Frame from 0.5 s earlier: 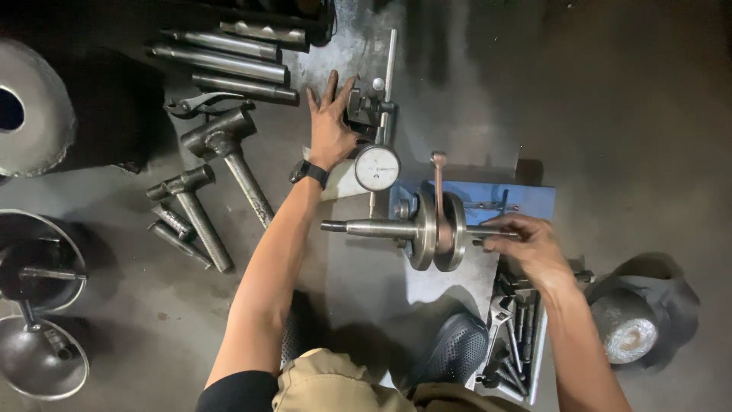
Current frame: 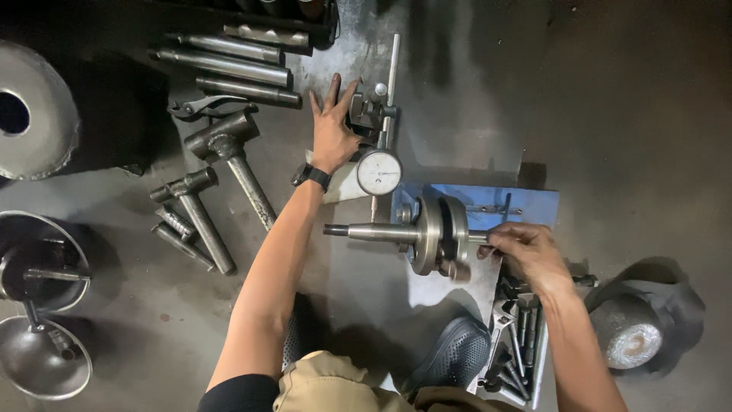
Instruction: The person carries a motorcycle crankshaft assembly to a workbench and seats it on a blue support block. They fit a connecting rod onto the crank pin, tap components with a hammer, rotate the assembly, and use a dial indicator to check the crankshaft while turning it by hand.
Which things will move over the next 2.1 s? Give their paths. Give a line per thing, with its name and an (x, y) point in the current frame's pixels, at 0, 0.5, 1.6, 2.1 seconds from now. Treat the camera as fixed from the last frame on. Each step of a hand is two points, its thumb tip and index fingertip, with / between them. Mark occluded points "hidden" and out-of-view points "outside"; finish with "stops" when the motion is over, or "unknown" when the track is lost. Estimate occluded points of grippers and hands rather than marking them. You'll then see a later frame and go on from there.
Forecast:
right hand: (491, 239)/(486, 241) (503, 225)/(495, 235) (494, 237)/(488, 243) (492, 241)/(485, 229)

